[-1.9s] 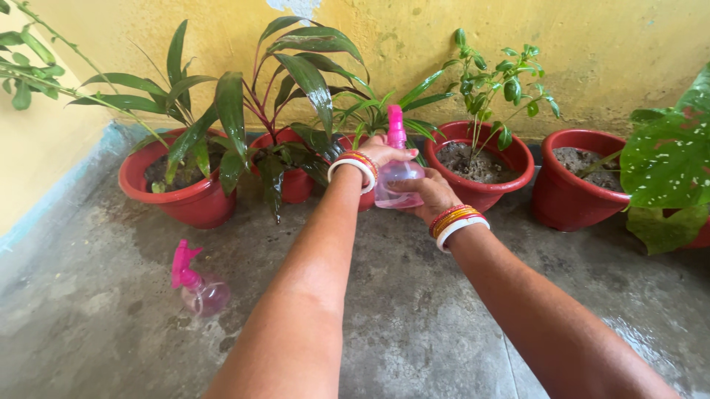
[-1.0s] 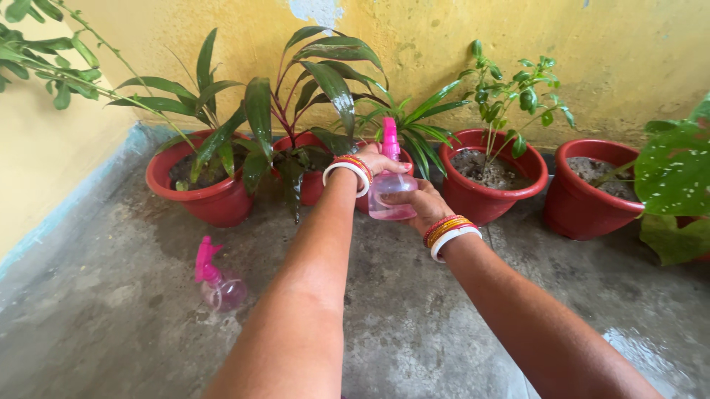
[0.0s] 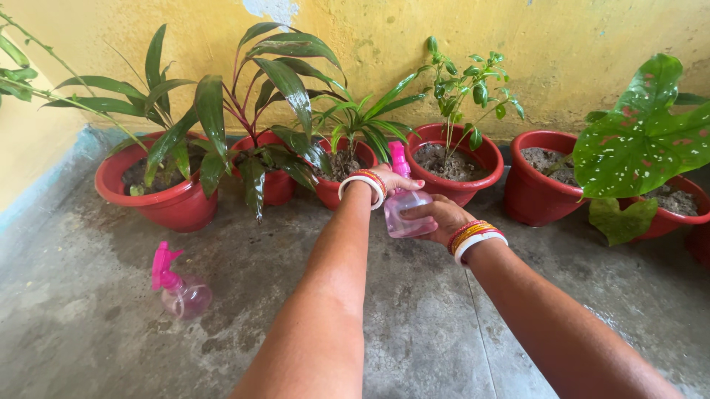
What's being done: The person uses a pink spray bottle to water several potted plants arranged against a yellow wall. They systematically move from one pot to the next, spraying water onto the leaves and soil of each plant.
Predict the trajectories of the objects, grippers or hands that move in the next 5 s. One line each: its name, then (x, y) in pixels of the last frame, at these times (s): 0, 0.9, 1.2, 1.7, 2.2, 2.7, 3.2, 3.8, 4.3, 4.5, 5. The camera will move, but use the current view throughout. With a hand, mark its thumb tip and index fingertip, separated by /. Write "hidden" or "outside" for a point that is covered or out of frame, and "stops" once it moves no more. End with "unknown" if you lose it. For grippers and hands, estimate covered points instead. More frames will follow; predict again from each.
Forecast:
pink spray bottle: (407, 202) (403, 170) (410, 162) (390, 147) (341, 129) (295, 123) (234, 131) (169, 145) (117, 165) (123, 164) (158, 159)
left hand: (421, 186)/(405, 184) (421, 156)/(406, 141) (429, 145)/(413, 130) (408, 127)/(391, 111) (358, 103)/(343, 91) (312, 98)/(294, 82) (248, 105)/(230, 90) (183, 119)/(161, 102) (123, 134)/(109, 120) (132, 134)/(112, 121) (169, 131)/(156, 117)
right hand: (405, 213)/(401, 201) (398, 184)/(403, 167) (403, 177)/(419, 158) (385, 161)/(397, 139) (335, 140)/(348, 119) (289, 137)/(304, 113) (226, 148)/(239, 121) (157, 167)/(181, 133) (103, 184)/(132, 149) (108, 184)/(137, 152) (140, 179)/(162, 149)

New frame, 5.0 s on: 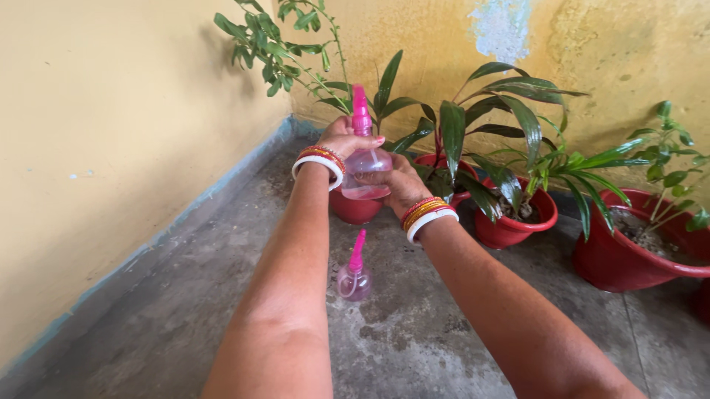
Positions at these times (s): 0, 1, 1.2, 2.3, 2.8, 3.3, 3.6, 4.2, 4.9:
pink spray bottle: (366, 161) (501, 165) (537, 164) (665, 185) (642, 170) (637, 191) (629, 197) (629, 214) (653, 235)
left hand: (382, 140)/(368, 126) (531, 145)/(512, 122) (566, 144)/(542, 126) (689, 195)/(626, 154) (662, 194)/(612, 156) (657, 216)/(616, 181) (640, 221)/(608, 182) (635, 234)/(606, 199) (663, 257)/(640, 219)
right hand: (362, 175)/(371, 154) (503, 176)/(512, 160) (538, 177)/(548, 159) (659, 200)/(689, 185) (682, 197)/(682, 172) (651, 173)/(700, 162) (632, 173)/(663, 158) (628, 185)/(649, 179) (650, 209)/(656, 207)

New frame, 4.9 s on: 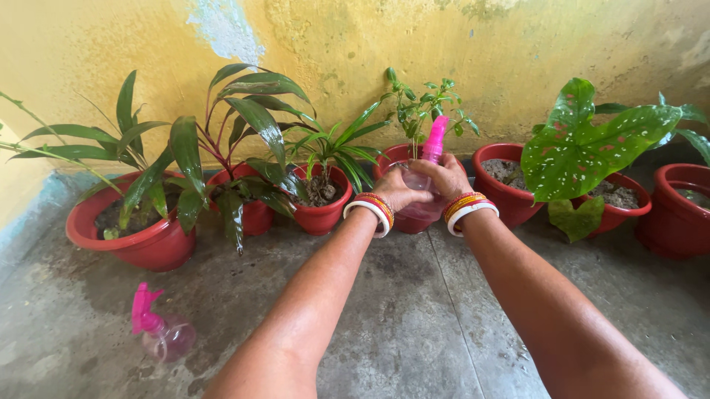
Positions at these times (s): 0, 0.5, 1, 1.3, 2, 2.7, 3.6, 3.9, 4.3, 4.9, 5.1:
pink spray bottle: (425, 181) (422, 177) (379, 168) (346, 165) (318, 164) (381, 158) (441, 168) (439, 172) (418, 170) (408, 178) (412, 181)
left hand: (432, 197)/(416, 169) (427, 195)/(401, 166) (386, 185)/(366, 159) (354, 184)/(347, 156) (325, 182)/(315, 150) (386, 173)/(367, 149) (446, 187)/(422, 154) (444, 190)/(421, 157) (424, 188)/(407, 158) (410, 191)/(398, 169) (417, 194)/(407, 167)
right hand: (413, 160)/(423, 156) (410, 154)/(423, 149) (365, 140)/(381, 130) (330, 139)/(342, 130) (297, 138)/(312, 125) (361, 127)/(372, 119) (426, 139)/(436, 126) (424, 138)/(435, 134) (405, 134)/(417, 129) (395, 148)/(395, 150) (399, 149)/(399, 148)

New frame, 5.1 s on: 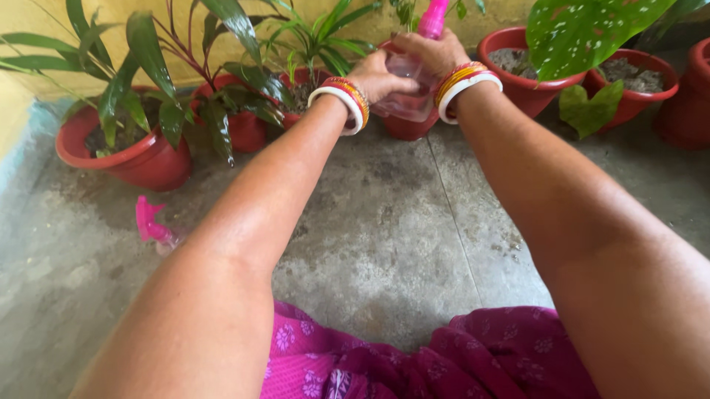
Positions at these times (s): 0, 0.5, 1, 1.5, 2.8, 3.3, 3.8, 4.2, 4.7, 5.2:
pink spray bottle: (415, 73) (417, 81) (389, 93) (340, 103) (317, 91) (374, 74) (434, 77) (470, 80) (456, 75) (394, 67)
left hand: (421, 86)/(410, 57) (423, 94)/(407, 66) (395, 104)/(373, 84) (349, 118)/(332, 92) (326, 108)/(307, 80) (378, 91)/(361, 69) (442, 97)/(428, 66) (471, 98)/(451, 67) (463, 96)/(440, 64) (406, 87)/(386, 52)
right hand: (399, 34)/(400, 35) (402, 47)/(408, 38) (371, 59)/(378, 59) (316, 70)/(320, 70) (289, 60)/(302, 53) (350, 38)/(361, 35) (413, 47)/(419, 40) (454, 44)/(466, 35) (440, 39)/(455, 30) (375, 33)/(389, 22)

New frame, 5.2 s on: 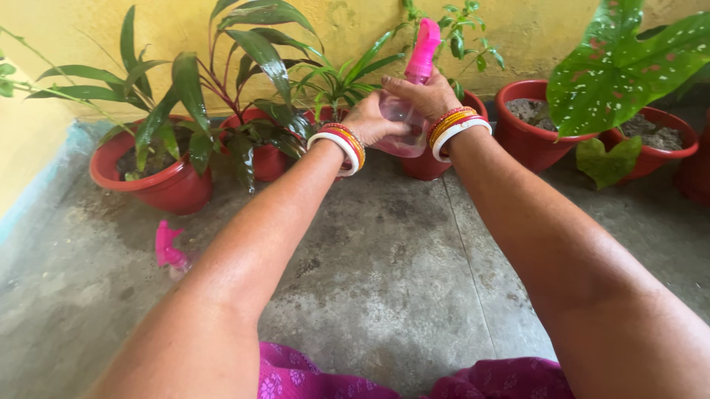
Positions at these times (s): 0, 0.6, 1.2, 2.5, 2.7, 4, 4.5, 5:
pink spray bottle: (406, 111) (341, 117) (277, 140) (138, 159) (125, 158) (194, 131) (258, 113) (312, 105)
left hand: (417, 131)/(399, 96) (350, 139)/(330, 103) (289, 161)/(273, 122) (144, 177)/(128, 143) (135, 175)/(123, 146) (199, 150)/(184, 119) (267, 135)/(247, 92) (316, 125)/(302, 93)
right hand: (389, 80)/(403, 70) (318, 89)/(329, 81) (240, 117)/(251, 103) (94, 136)/(115, 125) (79, 139)/(95, 119) (156, 105)/(176, 100) (227, 84)/(239, 74) (283, 71)/(300, 70)

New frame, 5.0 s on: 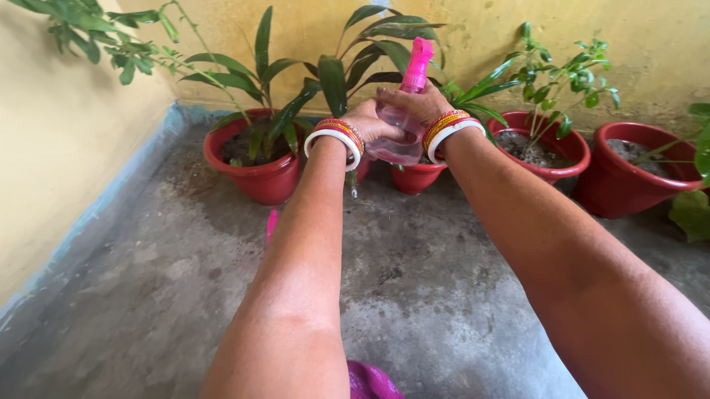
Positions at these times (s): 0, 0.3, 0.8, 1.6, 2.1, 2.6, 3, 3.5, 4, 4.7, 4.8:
pink spray bottle: (402, 121) (436, 125) (481, 125) (548, 144) (566, 156) (560, 164) (553, 163) (511, 148) (461, 133) (397, 125) (387, 126)
left hand: (410, 140)/(392, 109) (444, 145)/(430, 112) (491, 145)/(476, 115) (556, 166)/(539, 131) (574, 176)/(560, 142) (563, 183)/(546, 146) (558, 182)/(539, 146) (517, 167)/(506, 137) (470, 149)/(451, 117) (402, 142)/(383, 110) (390, 141)/(378, 107)
right hand: (381, 87)/(392, 87) (418, 93)/(426, 92) (466, 91)/(473, 91) (532, 116)/(535, 107) (559, 128)/(560, 120) (550, 140)/(550, 132) (545, 137)/(544, 126) (499, 122)/(503, 119) (447, 105)/(452, 107) (382, 93)/(386, 97) (370, 93)/(368, 96)

